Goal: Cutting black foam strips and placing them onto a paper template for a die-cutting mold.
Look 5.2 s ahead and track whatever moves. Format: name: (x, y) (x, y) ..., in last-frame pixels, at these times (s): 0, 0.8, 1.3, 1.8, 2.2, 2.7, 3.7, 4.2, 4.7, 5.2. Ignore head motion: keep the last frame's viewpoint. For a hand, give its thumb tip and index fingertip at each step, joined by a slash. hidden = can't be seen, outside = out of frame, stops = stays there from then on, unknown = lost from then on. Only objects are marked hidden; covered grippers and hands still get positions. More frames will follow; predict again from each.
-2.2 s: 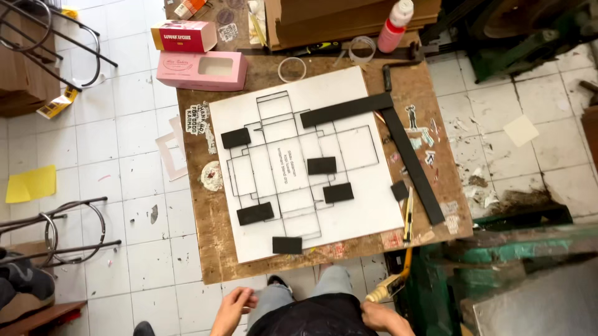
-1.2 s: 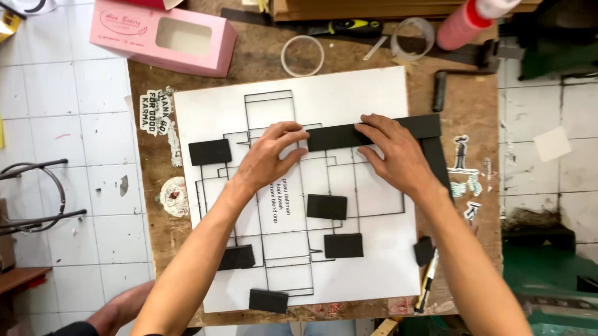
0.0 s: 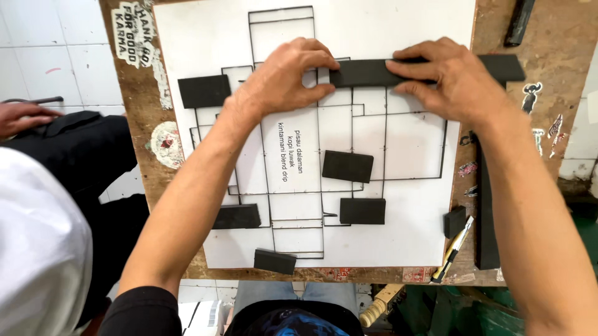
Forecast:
left hand: (332, 88)/(338, 68) (331, 92)/(334, 81) (333, 95)/(332, 87) (343, 84)/(335, 82) (344, 83)/(346, 78) (346, 80)/(344, 75) (349, 82)/(343, 79) (354, 117)/(356, 95) outside (160, 315)/(165, 300)
right hand: (398, 89)/(387, 66) (395, 97)/(387, 71) (395, 100)/(387, 76) (390, 87)/(387, 78) (389, 85)/(383, 85) (390, 82)/(383, 79) (392, 88)/(382, 84) (398, 85)/(385, 86) (401, 77)/(384, 77) (395, 76)/(388, 78)

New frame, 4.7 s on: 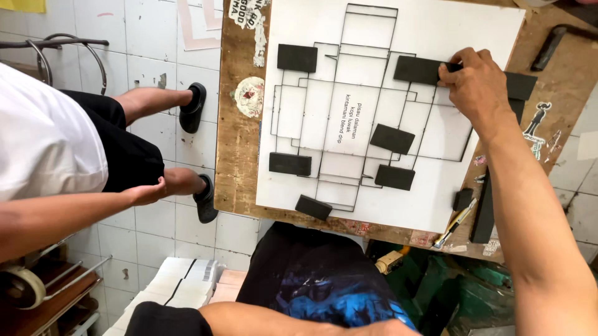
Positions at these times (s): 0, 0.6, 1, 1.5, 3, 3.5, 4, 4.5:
narrow black foam strip: (463, 77) (462, 79) (460, 83) (458, 84) (463, 108) (434, 133) stops
left hand: (286, 259)/(301, 263) (190, 249)/(194, 239) (205, 252)/(207, 242) (252, 196)/(260, 193) (350, 223)/(355, 233) (356, 236)/(358, 241) (361, 247)/(349, 252) outside
right hand: (452, 78)/(439, 76) (446, 77)/(440, 78) (455, 84)/(445, 86) (446, 86)/(438, 77) (427, 114)/(427, 92) (413, 204)/(425, 190) outside outside

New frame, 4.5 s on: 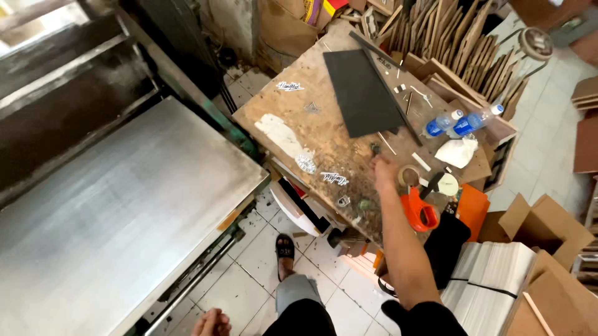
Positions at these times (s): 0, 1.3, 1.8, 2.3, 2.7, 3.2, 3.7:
black foam sheet: (363, 91) (218, 126) (190, 158) (162, 189) (141, 214) (135, 212) (140, 209)
long dark metal ruler: (392, 97) (392, 97) (392, 97) (392, 97) (381, 86) (303, 125) (166, 194)
left hand: (212, 310)/(220, 313) (235, 154)/(220, 150) unknown
right hand: (373, 159)/(372, 156) (390, 151)/(390, 153) (405, 146)/(404, 146) (400, 124)/(405, 118) (395, 129)/(404, 132) (378, 138)/(379, 130) (219, 216)/(210, 202)

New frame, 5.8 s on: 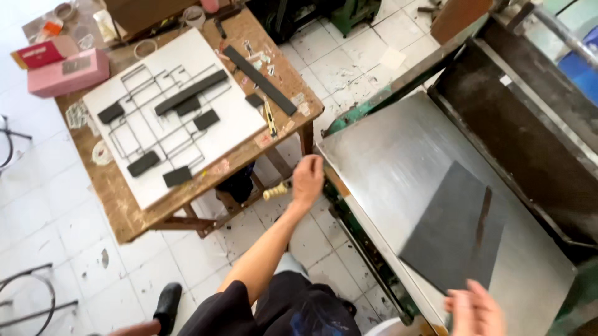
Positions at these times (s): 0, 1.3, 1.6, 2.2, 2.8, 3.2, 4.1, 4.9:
long dark metal ruler: (479, 235) (479, 235) (482, 244) (483, 249) (479, 249) (481, 247) (478, 245) (474, 258)
yellow utility knife: (270, 119) (425, 299) (413, 304) (400, 298) (404, 297) (406, 297) (405, 297) (430, 295)
left hand: (324, 162)/(325, 162) (498, 259)/(491, 249) (490, 227)/(494, 213) (485, 230)/(491, 213) (481, 233)/(485, 213) (480, 232)/(484, 211) (477, 231)/(481, 210) (465, 249)/(486, 209)
right hand: (443, 310)/(450, 293) (469, 312)/(470, 313) (456, 308)/(467, 308) (461, 305)/(471, 306) (453, 307)/(463, 305) (452, 306)/(462, 304) (449, 303)/(460, 302) outside/(505, 328)

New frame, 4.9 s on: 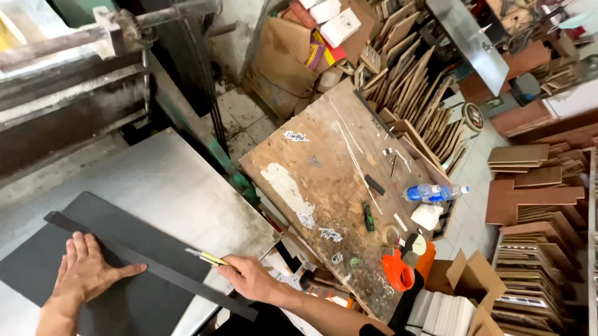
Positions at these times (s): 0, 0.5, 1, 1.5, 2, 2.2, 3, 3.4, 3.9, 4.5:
yellow utility knife: (213, 259) (131, 204) (74, 208) (77, 213) (130, 250) (149, 267) (138, 233) (77, 211) (119, 245) (191, 223)
left hand: (146, 265)/(89, 232) (151, 263)/(88, 232) (141, 264)/(81, 232) (141, 266)/(83, 231) (136, 267)/(80, 234) (140, 268)/(80, 234) (143, 267)/(82, 234) (140, 269)/(81, 235) (146, 270)/(86, 236) (149, 267)/(109, 239)
right hand: (219, 271)/(216, 271) (138, 213)/(137, 210) (86, 211)/(75, 204) (79, 214)/(69, 208) (131, 256)/(122, 248) (159, 274)/(149, 264) (157, 245)/(145, 227) (83, 214)/(71, 206) (123, 249)/(114, 241) (185, 256)/(203, 240)

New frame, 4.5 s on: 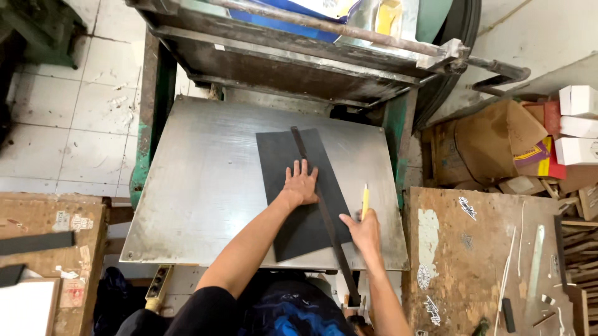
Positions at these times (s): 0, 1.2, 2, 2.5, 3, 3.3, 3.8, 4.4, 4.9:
black foam sheet: (302, 191) (446, 231) (463, 266) hidden hidden hidden hidden hidden hidden
long dark metal ruler: (325, 213) (481, 258) (494, 265) hidden hidden hidden hidden hidden hidden
yellow utility knife: (365, 203) (493, 262) (367, 279) (261, 305) outside outside outside outside outside
wide black foam strip: hidden (366, 238) (304, 273) (236, 280) (146, 290) outside outside outside outside
left hand: (320, 205)/(312, 169) (376, 239)/(373, 237) (274, 275)/(292, 277) outside outside outside outside outside outside
right hand: (345, 220)/(360, 220) (451, 256)/(458, 251) (351, 298)/(362, 289) unknown

